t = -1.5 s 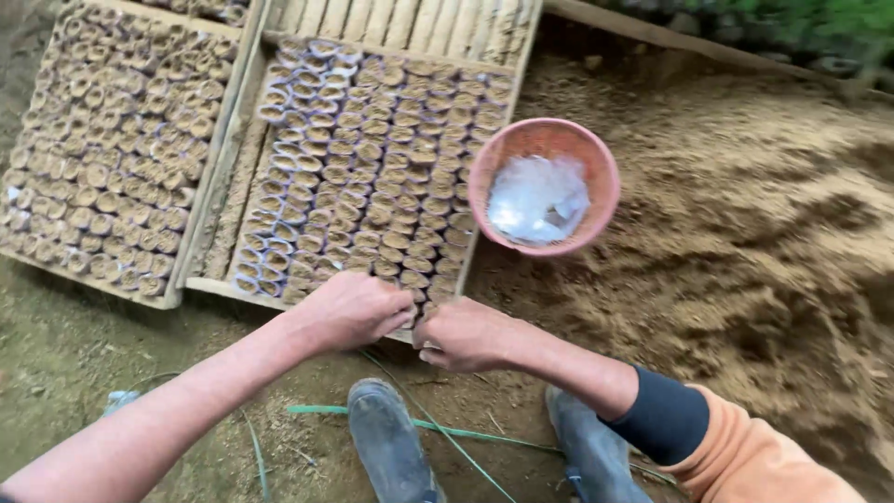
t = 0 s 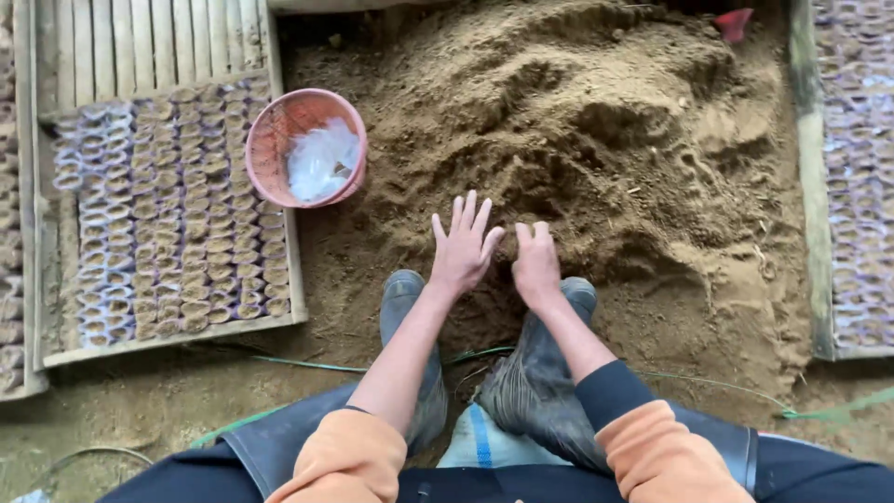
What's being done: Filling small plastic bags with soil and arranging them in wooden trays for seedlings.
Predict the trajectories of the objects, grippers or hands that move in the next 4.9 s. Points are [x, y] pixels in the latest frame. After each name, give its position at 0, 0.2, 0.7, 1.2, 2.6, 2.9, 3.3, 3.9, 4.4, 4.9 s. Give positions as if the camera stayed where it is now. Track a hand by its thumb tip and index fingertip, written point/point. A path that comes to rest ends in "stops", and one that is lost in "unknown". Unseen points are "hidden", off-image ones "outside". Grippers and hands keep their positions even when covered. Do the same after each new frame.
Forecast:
small clear plastic seedling bag: hidden hidden hidden hidden hidden hidden hidden [298, 154] [524, 220] [527, 195]
left hand: [503, 231]/[489, 202] [442, 174]/[443, 178] [312, 175]/[308, 162] [324, 173]/[308, 160] [323, 193]/[309, 177] [315, 188]/[299, 169] [322, 215]/[308, 184] [294, 155]/[295, 131] [514, 221]/[520, 174] [536, 201]/[539, 196]
right hand: [526, 253]/[518, 227] [540, 231]/[524, 209] [457, 257]/[493, 204] [458, 259]/[492, 204] [455, 261]/[490, 207] [456, 260]/[490, 206] [456, 258]/[490, 204] [457, 258]/[490, 204] [551, 207]/[539, 196] [531, 192]/[532, 194]

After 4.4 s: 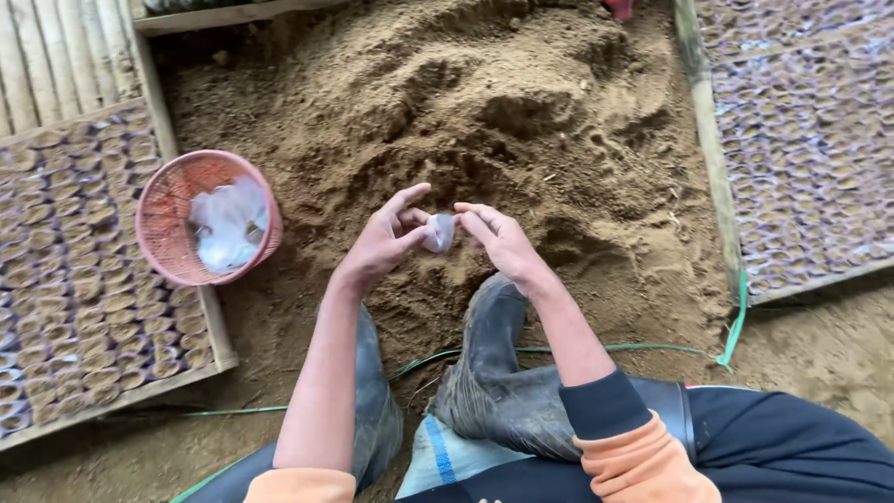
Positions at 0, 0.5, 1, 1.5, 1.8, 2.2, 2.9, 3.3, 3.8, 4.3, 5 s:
small clear plastic seedling bag: [440, 232] [438, 207] [440, 214] [435, 228] [451, 218] [442, 220] [432, 225] [427, 228] [373, 202] [429, 237] [432, 234]
left hand: [431, 234]/[428, 185] [446, 213]/[450, 206] [393, 199]/[405, 206] [437, 232]/[413, 211] [398, 209]/[413, 207] [443, 224]/[417, 204] [420, 223]/[410, 207] [416, 222]/[403, 204] [370, 203]/[371, 169] [433, 269]/[435, 260] [444, 255]/[443, 246]
right hand: [464, 216]/[452, 205] [442, 202]/[444, 204] [449, 208]/[447, 211] [443, 223]/[445, 222] [459, 218]/[461, 216] [450, 218]/[452, 218] [425, 235]/[432, 216] [411, 266]/[418, 241] [412, 266]/[429, 210] [449, 233]/[449, 215] [451, 250]/[418, 211]

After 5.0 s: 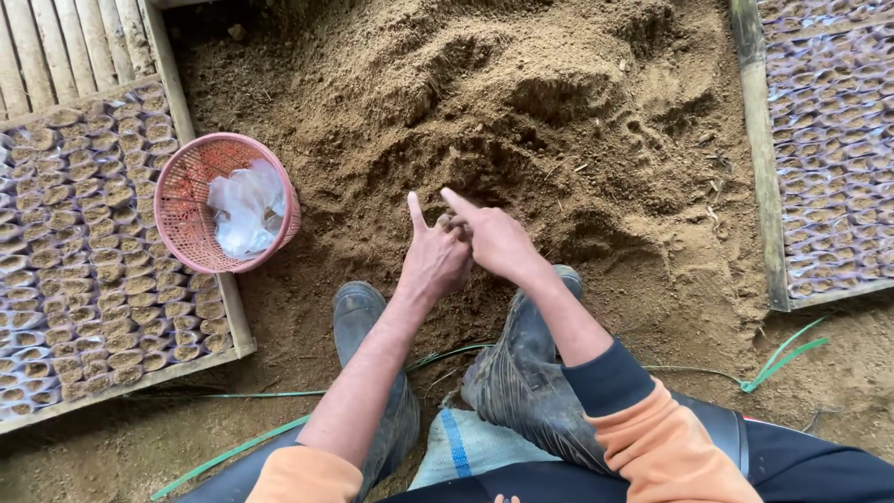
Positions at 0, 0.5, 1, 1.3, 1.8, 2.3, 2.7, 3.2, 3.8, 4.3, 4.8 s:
right hand: [475, 244]/[441, 202] [486, 243]/[475, 223] [480, 266]/[441, 215] [472, 264]/[468, 213] [468, 248]/[441, 204] [475, 259]/[466, 216] [484, 221]/[478, 212] [496, 217]/[493, 207] [482, 216]/[486, 211] [483, 217]/[490, 213] [487, 210]/[492, 222]

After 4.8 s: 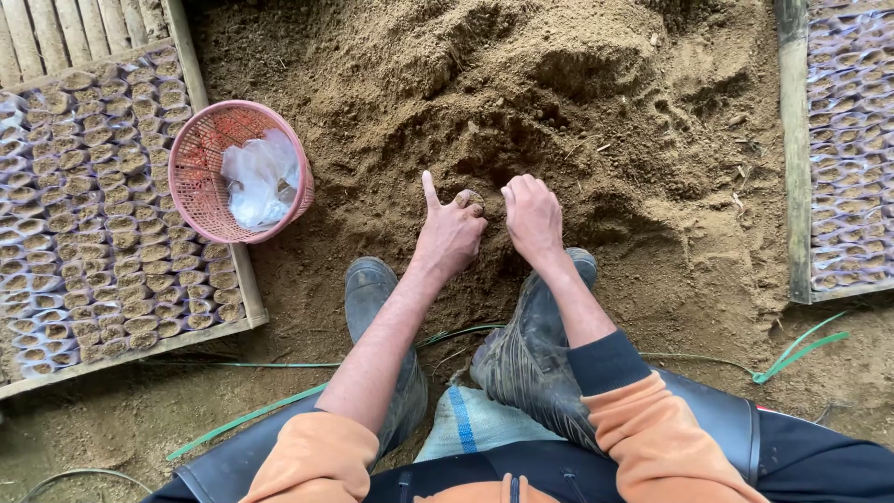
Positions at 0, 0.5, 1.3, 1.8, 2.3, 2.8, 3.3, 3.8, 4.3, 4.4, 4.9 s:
left hand: [474, 229]/[478, 229] [473, 225]/[476, 229] [472, 224]/[476, 228] [472, 218]/[473, 218] [475, 223]/[477, 226] [473, 226]/[474, 226] [471, 200]/[481, 195] [442, 175]/[485, 184] [446, 177]/[488, 192] [445, 177]/[486, 192] [437, 179]/[485, 194]
right hand: [504, 185]/[508, 198] [503, 189]/[513, 202] [484, 209]/[484, 181] [494, 231]/[462, 184] [513, 212]/[494, 182] [501, 206]/[479, 197] [486, 205]/[481, 204] [480, 214]/[473, 209] [497, 217]/[476, 194] [495, 223]/[474, 197] [492, 229]/[472, 214]

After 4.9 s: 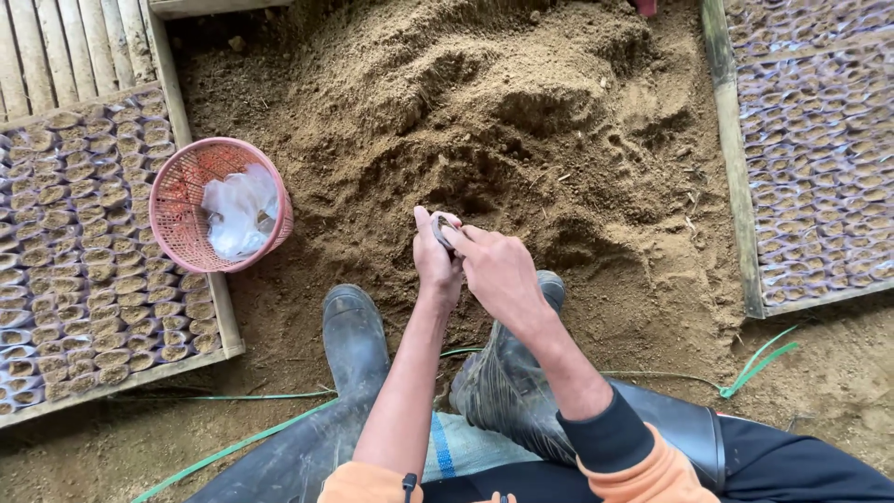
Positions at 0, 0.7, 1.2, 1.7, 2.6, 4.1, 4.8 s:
right hand: [467, 255]/[449, 241] [463, 255]/[442, 241] [472, 234]/[448, 215] [465, 246]/[443, 228] [471, 242]/[443, 221] [457, 233]/[452, 229] [471, 235]/[444, 227]

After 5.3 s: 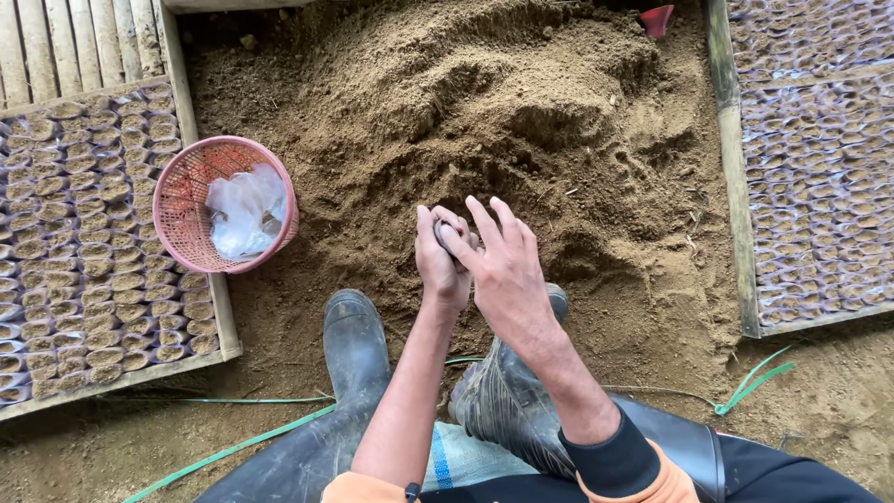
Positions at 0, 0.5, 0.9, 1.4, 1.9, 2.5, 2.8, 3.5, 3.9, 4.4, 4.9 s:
left hand: [420, 207]/[458, 228] [424, 211]/[470, 232] [426, 211]/[466, 241] [427, 209]/[475, 239] [429, 206]/[466, 242] [428, 208]/[474, 233] [421, 207]/[469, 227] [428, 209]/[468, 233] [422, 209]/[464, 231] [423, 204]/[467, 229] [430, 203]/[470, 224]
right hand: [486, 252]/[445, 232] [500, 256]/[453, 237] [493, 269]/[453, 242] [487, 262]/[453, 240] [484, 257]/[458, 246] [485, 254]/[458, 243] [501, 250]/[470, 229] [486, 262]/[455, 231] [483, 254]/[451, 235] [480, 246]/[452, 227] [486, 256]/[462, 241]

